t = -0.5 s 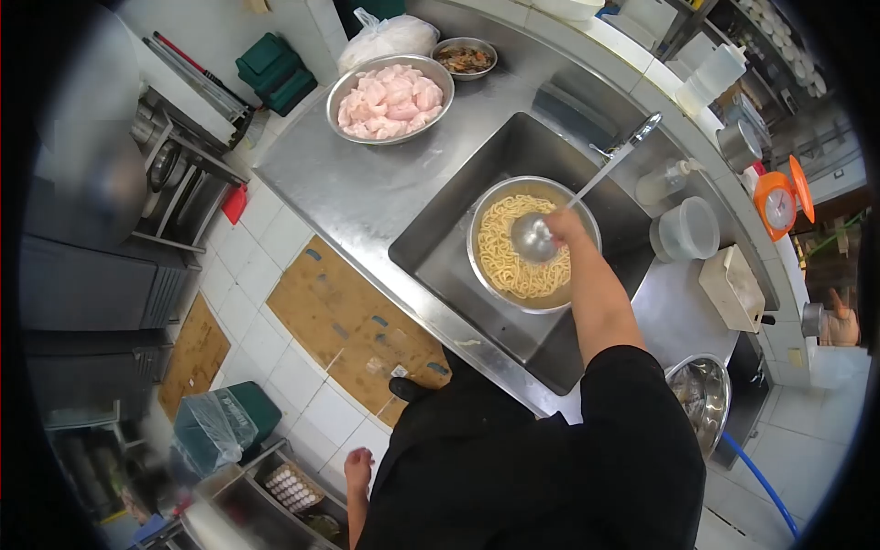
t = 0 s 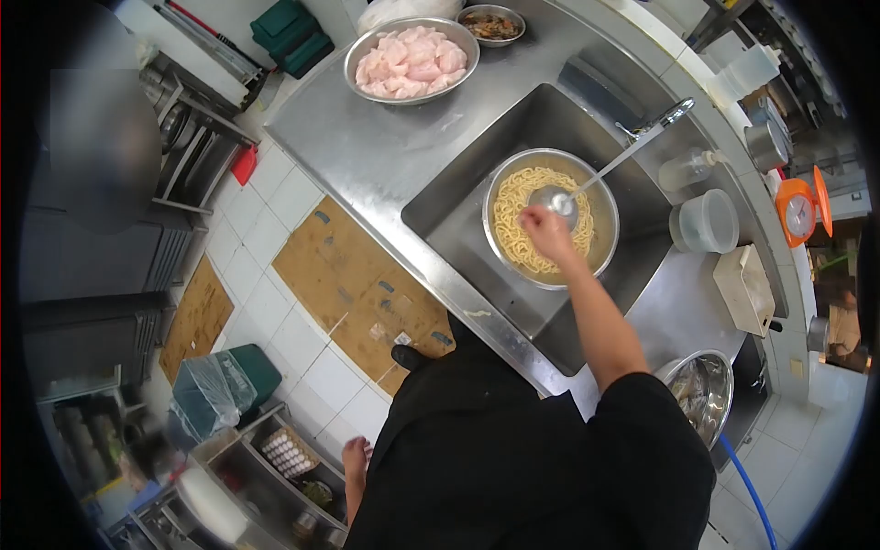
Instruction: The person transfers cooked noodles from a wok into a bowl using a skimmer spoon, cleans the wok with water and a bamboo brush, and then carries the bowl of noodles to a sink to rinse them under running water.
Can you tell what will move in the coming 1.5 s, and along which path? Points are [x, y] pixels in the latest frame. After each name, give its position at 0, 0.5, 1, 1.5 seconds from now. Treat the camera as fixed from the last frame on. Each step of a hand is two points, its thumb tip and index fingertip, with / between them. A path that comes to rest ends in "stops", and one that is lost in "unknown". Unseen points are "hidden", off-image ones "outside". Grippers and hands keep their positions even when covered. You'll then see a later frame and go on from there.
left hand: [363, 440]/[364, 439] [382, 448]/[382, 448] unknown
right hand: [527, 223]/[529, 213] [497, 239]/[503, 228] unknown

